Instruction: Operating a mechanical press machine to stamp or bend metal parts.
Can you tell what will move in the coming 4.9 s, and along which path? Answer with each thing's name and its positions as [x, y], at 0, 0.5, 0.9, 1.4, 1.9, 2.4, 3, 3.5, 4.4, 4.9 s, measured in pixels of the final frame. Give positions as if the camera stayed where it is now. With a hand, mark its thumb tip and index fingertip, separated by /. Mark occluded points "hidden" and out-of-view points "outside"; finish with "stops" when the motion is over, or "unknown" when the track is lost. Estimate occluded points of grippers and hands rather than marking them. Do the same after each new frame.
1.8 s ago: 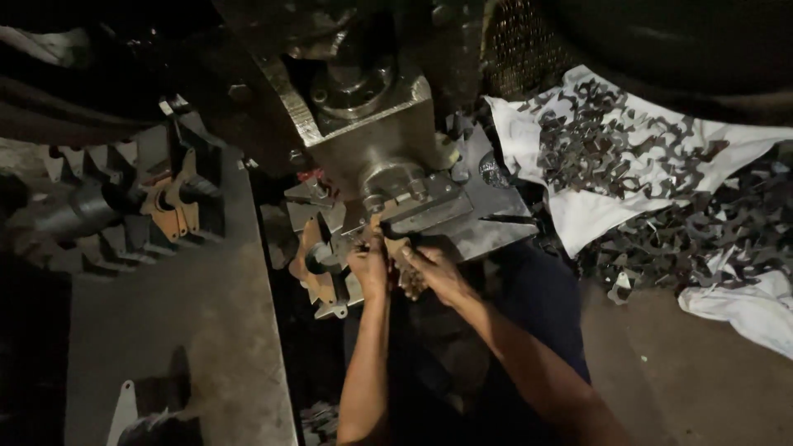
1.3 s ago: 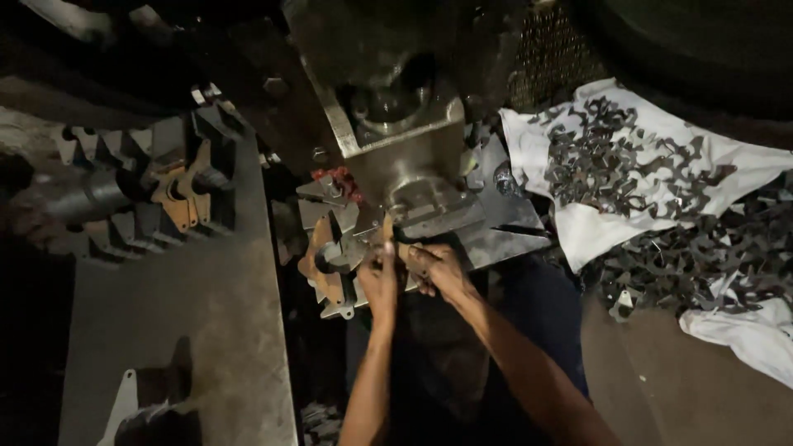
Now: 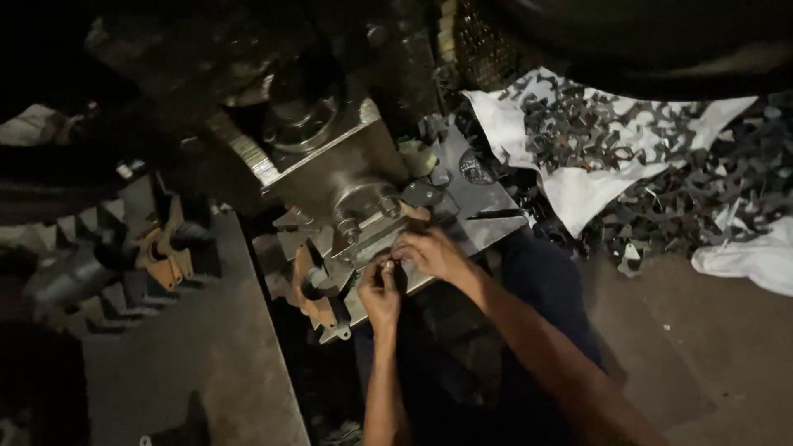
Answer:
rusty curved metal plate: [306, 292] [306, 292] [303, 281] [294, 282] [302, 281] [371, 264] [368, 247] [367, 252] [374, 240] [384, 226]
left hand: [388, 260]/[389, 252] [390, 265]/[389, 260] [289, 299]/[281, 298] [286, 302]/[282, 312] [292, 298]/[295, 304] [365, 265]/[366, 269] [358, 268]/[357, 271] [361, 262]/[348, 244] [376, 268]/[376, 261] [377, 274]/[380, 267]
right hand: [402, 249]/[395, 247] [410, 244]/[398, 242] [414, 228]/[412, 206] [484, 168]/[464, 178] [393, 275]/[395, 279] [384, 274]/[386, 294] [374, 250]/[378, 265] [408, 245]/[395, 257] [384, 273]/[379, 273] [390, 252]/[377, 249]

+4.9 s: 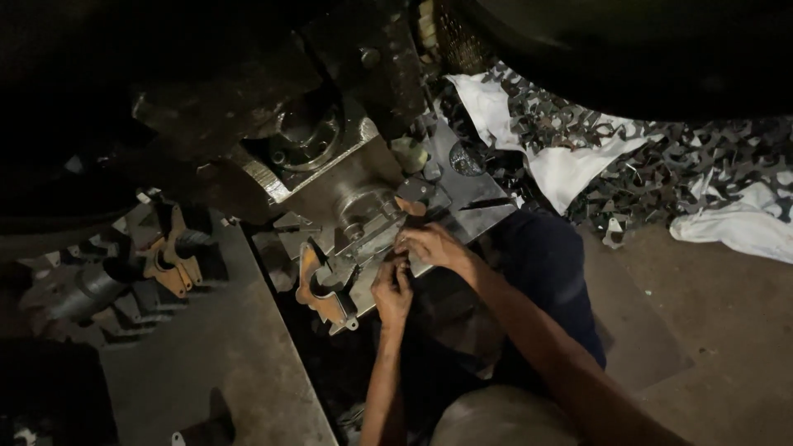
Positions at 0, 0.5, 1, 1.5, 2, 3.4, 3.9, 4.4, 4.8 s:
rusty curved metal plate: [311, 290] [311, 290] [310, 283] [328, 287] [380, 265] [366, 302] [372, 297] [373, 309] [402, 275]
left hand: [399, 264]/[402, 258] [383, 272]/[380, 266] [310, 295]/[309, 305] [326, 292]/[309, 290] [373, 269]/[369, 274] [436, 304]/[428, 292] [408, 312]/[402, 298] [399, 286]/[394, 273] [388, 290]/[383, 281]
right hand: [410, 242]/[398, 240] [413, 241]/[397, 242] [410, 230]/[410, 206] [480, 192]/[457, 203] [404, 268]/[398, 277] unknown

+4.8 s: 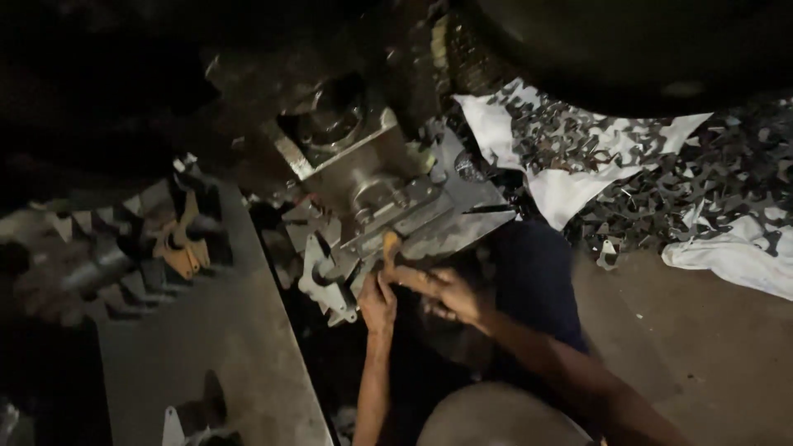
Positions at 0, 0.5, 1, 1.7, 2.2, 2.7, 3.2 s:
rusty curved metal plate: [396, 265] [387, 258] [389, 252] [390, 255] [393, 248] [399, 230] [391, 224]
left hand: [382, 280]/[377, 271] [383, 279]/[384, 280] [385, 279]/[386, 283] [386, 277]/[384, 278] [378, 257]/[374, 244] [383, 270]/[388, 263] [388, 275]/[388, 271]
right hand: [422, 277]/[415, 290] [402, 256]/[396, 266] [399, 248]/[397, 261] [394, 245]/[392, 258] [420, 239]/[405, 239] [395, 261]/[385, 254] [397, 259]/[386, 250]

